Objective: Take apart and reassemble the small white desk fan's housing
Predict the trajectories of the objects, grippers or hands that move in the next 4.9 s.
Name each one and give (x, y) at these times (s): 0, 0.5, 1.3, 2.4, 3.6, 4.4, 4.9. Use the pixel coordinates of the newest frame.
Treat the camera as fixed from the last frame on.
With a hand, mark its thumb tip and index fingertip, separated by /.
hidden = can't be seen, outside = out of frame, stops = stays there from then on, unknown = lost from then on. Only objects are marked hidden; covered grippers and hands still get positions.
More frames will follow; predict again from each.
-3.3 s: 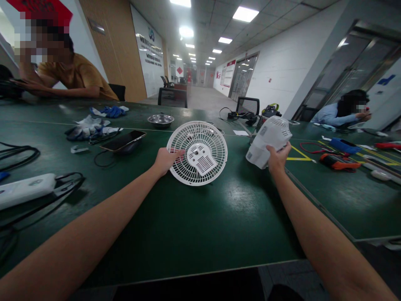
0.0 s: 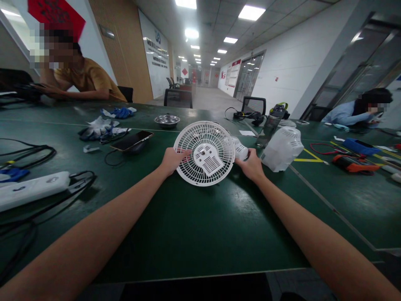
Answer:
white round fan grille with motor: (204, 153) (205, 153) (210, 156) (200, 174) stops
small white vented motor cover: (239, 150) (228, 151) (228, 151) (228, 151) (231, 152) stops
left hand: (192, 152)/(189, 151) (191, 150)/(189, 150) (172, 136)/(186, 150) (188, 153)/(192, 154) stops
right hand: (233, 157)/(245, 150) (232, 154)/(229, 156) (229, 157)/(233, 158) (234, 158)/(241, 143) (231, 162)/(240, 147) stops

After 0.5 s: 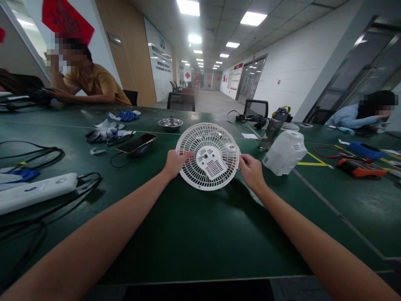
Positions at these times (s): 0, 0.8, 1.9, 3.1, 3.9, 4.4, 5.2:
white round fan grille with motor: (208, 156) (213, 159) (203, 176) stops
left hand: (194, 153)/(192, 153) (176, 139)/(190, 153) (191, 156)/(195, 157) stops
right hand: (235, 157)/(231, 159) (232, 160)/(236, 161) (237, 161)/(243, 146) (234, 165)/(243, 150) stops

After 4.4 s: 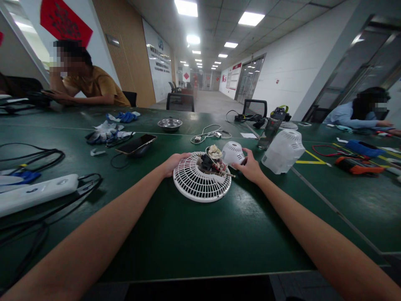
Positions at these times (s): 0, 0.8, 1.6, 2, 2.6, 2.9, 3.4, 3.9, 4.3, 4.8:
white round fan grille with motor: (202, 176) (203, 175) (202, 176) (203, 177) (203, 175) (205, 176) (207, 176) (208, 173) (207, 176) (207, 182)
small white vented motor cover: (232, 154) (233, 154) (233, 154) (234, 150) (237, 145) (236, 143) (233, 144) (231, 139) (215, 155) (219, 157)
left hand: (190, 156)/(194, 157) (191, 156)/(194, 157) (191, 156)/(194, 157) (192, 156)/(195, 158) (193, 154)/(195, 157) (193, 153)/(196, 154) (194, 153)/(195, 152) (200, 149)/(208, 151) (200, 152)/(208, 148) (210, 170)/(208, 160)
right hand: (233, 164)/(242, 149) (233, 164)/(242, 150) (233, 164)/(242, 150) (236, 163)/(248, 151) (240, 161)/(252, 154) (240, 155)/(249, 151) (240, 151)/(244, 148) (234, 155)/(246, 139) (220, 171)/(224, 148) (226, 172)/(230, 147)

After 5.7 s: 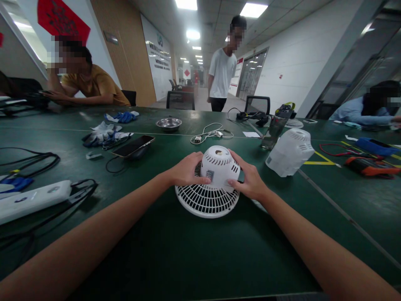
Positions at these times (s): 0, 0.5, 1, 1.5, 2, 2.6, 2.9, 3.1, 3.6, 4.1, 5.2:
white round fan grille with motor: (207, 190) (208, 189) (212, 180) (214, 180) (214, 180) (213, 180) (213, 180) (213, 180) (212, 172) (211, 174) (215, 163)
small white vented motor cover: (220, 168) (220, 165) (221, 165) (219, 166) (218, 166) (218, 167) (217, 168) (218, 167) (223, 157) (222, 158) (224, 165)
left hand: (210, 183)/(215, 159) (212, 179)/(214, 158) (207, 174)/(213, 148) (211, 187)/(215, 148) (211, 187)/(214, 151) (208, 193)/(215, 152) (209, 192)/(214, 152) (211, 191)/(214, 151) (193, 156)/(195, 151) (194, 157)/(195, 153) (200, 160)/(199, 160)
right hand: (226, 181)/(228, 150) (222, 180)/(228, 149) (226, 182)/(230, 149) (226, 187)/(226, 151) (228, 187)/(225, 152) (225, 189)/(224, 154) (224, 190)/(223, 155) (227, 188)/(224, 152) (244, 164)/(239, 148) (227, 177)/(233, 149) (231, 164)/(221, 165)

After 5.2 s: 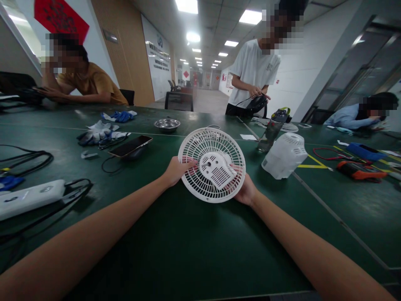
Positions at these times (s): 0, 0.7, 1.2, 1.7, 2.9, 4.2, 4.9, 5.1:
small white vented motor cover: (221, 167) (256, 161) (267, 164) (267, 164) (267, 164) (248, 145) (239, 163) (239, 163)
large white vented fan housing: (284, 156) (284, 156) (286, 153) (292, 146) (285, 147) (282, 154) (282, 154) (278, 153)
right hand: (227, 165)/(217, 167) (254, 165)/(261, 153) (277, 160)/(304, 153) (276, 156)/(295, 156) (279, 154)/(297, 151) (249, 156)/(262, 147) (269, 153)/(292, 143) (270, 158)/(298, 152)

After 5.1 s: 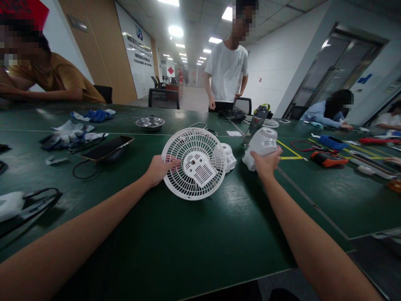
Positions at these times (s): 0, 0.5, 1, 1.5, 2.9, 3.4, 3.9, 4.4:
white round fan grille with motor: (194, 163) (194, 163) (194, 163) (194, 164) (195, 163) (195, 164) (194, 155) (184, 175)
left hand: (180, 162)/(179, 160) (180, 162)/(179, 160) (180, 162)/(179, 160) (180, 162)/(179, 160) (180, 161)/(179, 159) (180, 161)/(179, 160) (161, 143)/(176, 152) (167, 149)/(178, 158)
right hand: (253, 152)/(277, 145) (253, 152)/(277, 141) (250, 158)/(271, 148) (250, 156)/(266, 152) (225, 161)/(231, 145) (211, 162)/(201, 174) (215, 159)/(218, 161) (203, 177)/(211, 166)

